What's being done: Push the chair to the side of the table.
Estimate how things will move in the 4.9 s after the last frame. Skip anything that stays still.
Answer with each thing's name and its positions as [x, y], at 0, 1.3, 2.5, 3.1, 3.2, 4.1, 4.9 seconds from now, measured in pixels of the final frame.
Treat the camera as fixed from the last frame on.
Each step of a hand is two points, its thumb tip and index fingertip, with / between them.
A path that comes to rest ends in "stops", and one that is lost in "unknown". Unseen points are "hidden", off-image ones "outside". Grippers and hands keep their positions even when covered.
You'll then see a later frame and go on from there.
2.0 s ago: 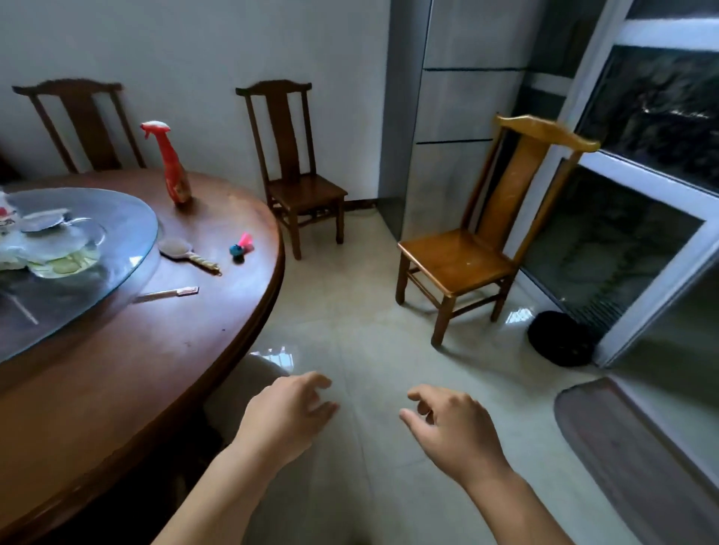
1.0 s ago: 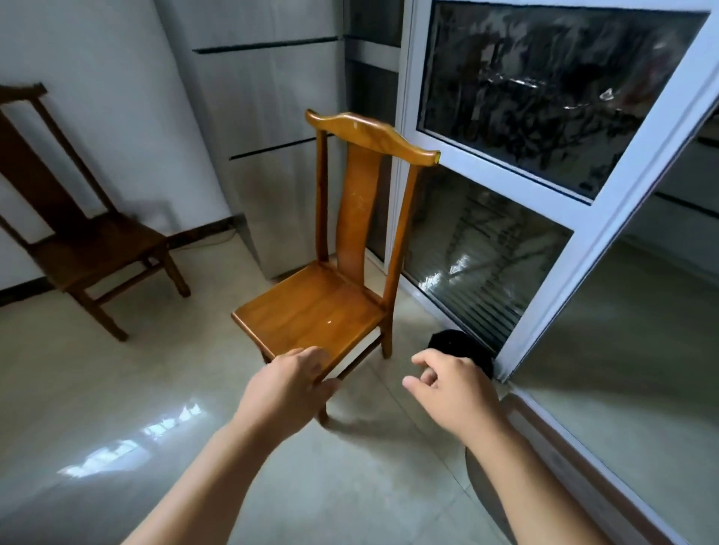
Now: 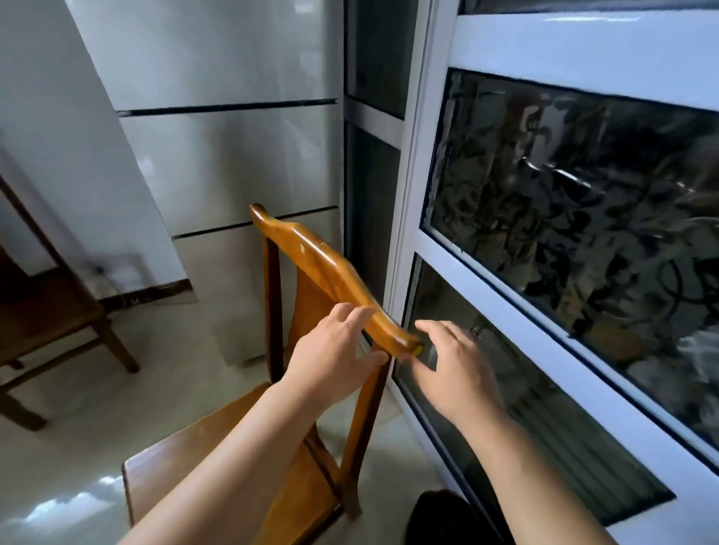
honey-brown wooden chair: [309, 326] [269, 451] outside outside outside hidden hidden
left hand: [390, 345]/[380, 293] [254, 466]/[237, 368] outside unknown
right hand: [403, 349]/[414, 314] [270, 391]/[257, 306] outside/[61, 502] outside outside unknown

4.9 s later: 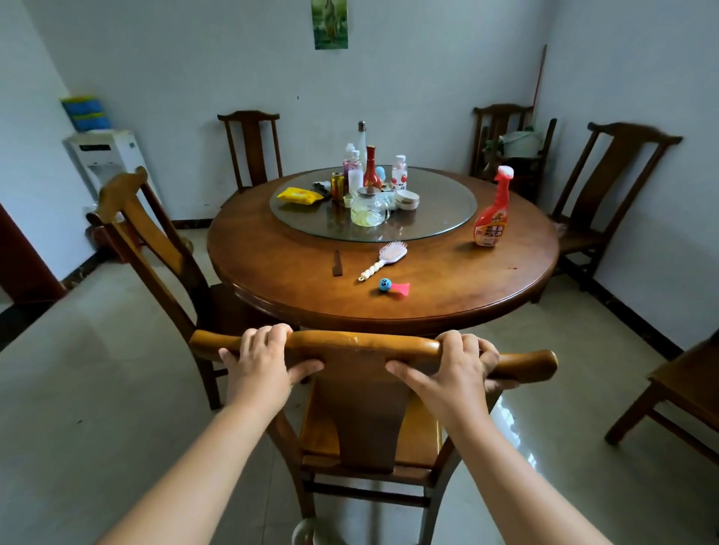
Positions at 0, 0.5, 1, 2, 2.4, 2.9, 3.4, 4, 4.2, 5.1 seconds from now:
honey-brown wooden chair: [365, 416] [368, 390] [369, 391] [453, 383] stops
dark wooden chair: [691, 382] [691, 382] [691, 382] [691, 382] [691, 382] [691, 382] [691, 382] outside outside outside
left hand: [322, 357]/[291, 328] [331, 317]/[303, 295] [335, 316]/[307, 291] outside outside outside outside outside outside outside
right hand: [390, 358]/[431, 351] [390, 312]/[427, 301] [391, 309]/[424, 297] outside outside outside outside outside outside outside

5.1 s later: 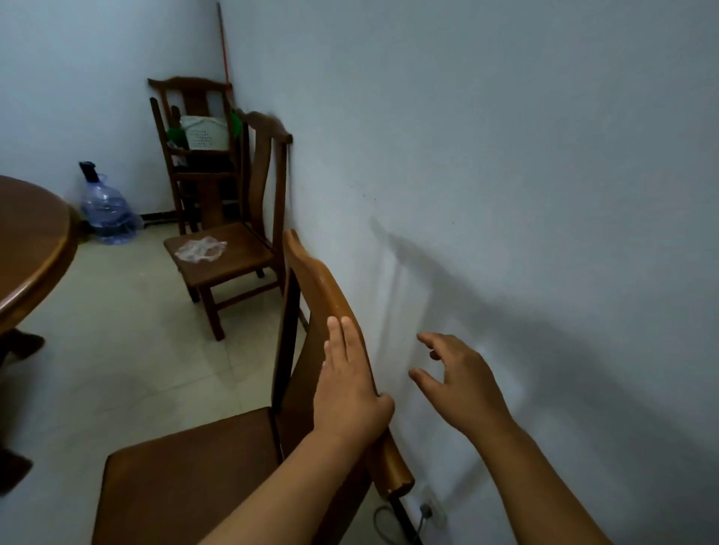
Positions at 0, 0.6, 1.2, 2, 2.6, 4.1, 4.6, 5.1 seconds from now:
dark wooden chair: [301, 410] [233, 501] outside outside outside outside outside outside
left hand: [392, 385]/[342, 310] [333, 510]/[308, 389] outside outside outside outside outside [87, 222]/[72, 211]
right hand: [409, 362]/[415, 324] [318, 407]/[307, 317] [242, 521]/[219, 414] [68, 543]/[80, 458] outside outside outside [142, 231]/[141, 218]

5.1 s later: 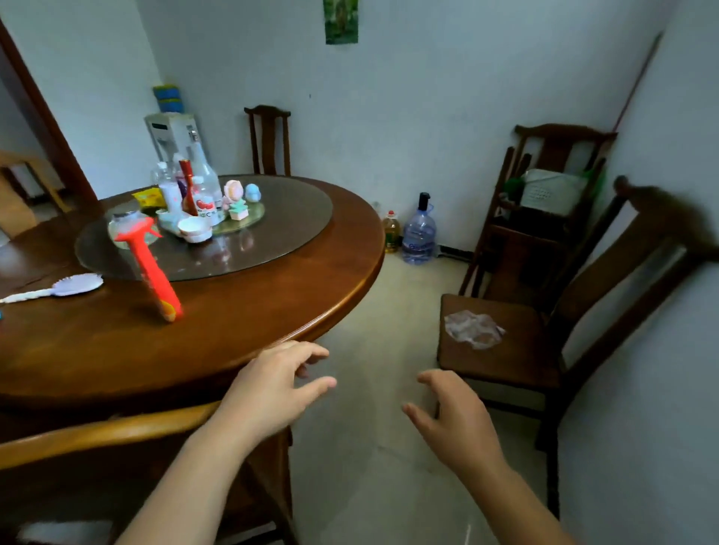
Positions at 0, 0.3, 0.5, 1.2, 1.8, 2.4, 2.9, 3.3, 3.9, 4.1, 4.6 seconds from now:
dark wooden chair with plastic wrapper: [550, 331] [550, 331] [550, 331] [550, 331] [643, 219] [639, 224] [612, 230] [594, 229] [590, 238] [588, 236] [562, 234]
left hand: [339, 375]/[337, 343] [462, 326]/[456, 308] [523, 307]/[518, 295] [613, 239]/[616, 230] [693, 242]/outside [690, 256]/[710, 241] [624, 242]/[657, 237] [636, 230]/[642, 238] [634, 249]/[624, 209] [625, 238]/[615, 200] [585, 227]/[583, 190]
right hand: [399, 398]/[410, 368] [522, 333]/[531, 314] [595, 306]/[606, 294] [671, 235]/[686, 232] [691, 243]/[703, 237] [689, 245]/[698, 238] [638, 239]/[646, 243] [645, 223]/[648, 217] [628, 223]/[632, 199] [619, 220]/[626, 193] [587, 213]/[600, 178]

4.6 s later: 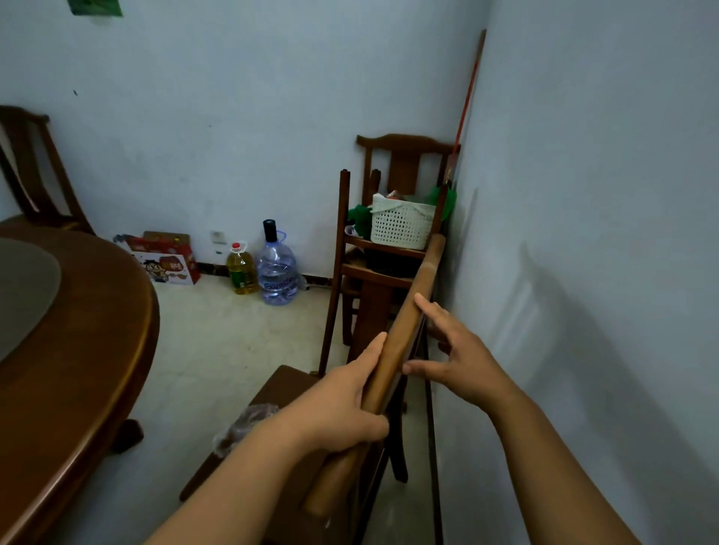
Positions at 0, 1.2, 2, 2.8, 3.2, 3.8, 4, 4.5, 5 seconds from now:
dark wooden chair with plastic wrapper: [354, 438] [285, 495] outside outside outside [204, 448] [213, 442] [225, 394] [209, 397]
left hand: [392, 421]/[386, 322] [234, 496]/[275, 406] outside/[130, 494] outside outside/[139, 472] [200, 461]/[167, 407] [199, 458]/[178, 412] [196, 457]/[183, 408] [159, 450]/[144, 411]
right hand: [400, 366]/[416, 288] [363, 403]/[386, 328] [258, 445]/[290, 354] [239, 468]/[252, 385] [237, 402]/[238, 339] [238, 352]/[232, 299] [237, 353]/[234, 289] [245, 352]/[231, 298] [214, 342]/[203, 292]

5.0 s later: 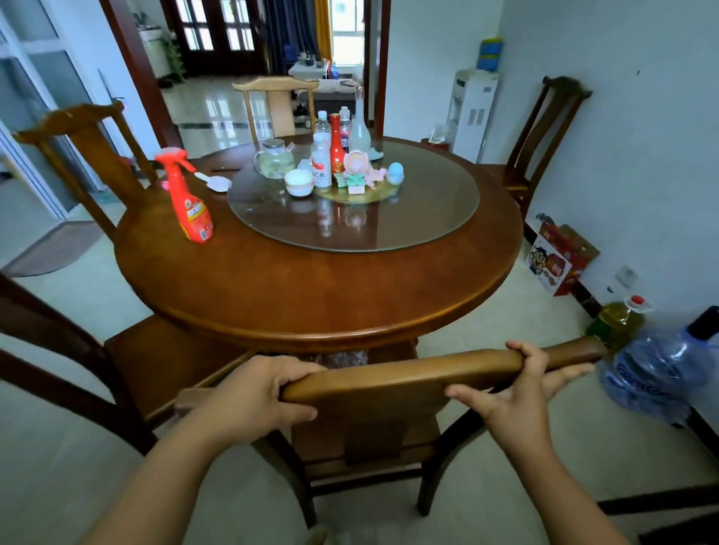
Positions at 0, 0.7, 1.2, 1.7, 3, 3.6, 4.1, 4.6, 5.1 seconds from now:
dark wooden chair with plastic wrapper: [371, 433] [368, 395] [421, 367] hidden hidden hidden hidden hidden hidden
brown wooden high-back chair: [522, 157] [522, 157] [522, 157] [522, 157] [522, 157] [522, 157] [522, 157] [540, 132] [541, 132]
left hand: [318, 412]/[342, 376] [322, 374]/[336, 346] [472, 309]/[479, 274] [718, 291]/[709, 268] [584, 179]/[575, 178] [550, 133]/[542, 132] [549, 102]/[546, 102] [574, 90]/[573, 89] [589, 89]/[577, 79]
right hand: [445, 389]/[499, 334] [430, 353]/[483, 309] [543, 339]/[569, 323] outside [618, 182]/[621, 184] [577, 130]/[579, 131] [567, 102]/[569, 103] [582, 90]/[588, 89] [583, 93]/[588, 90]

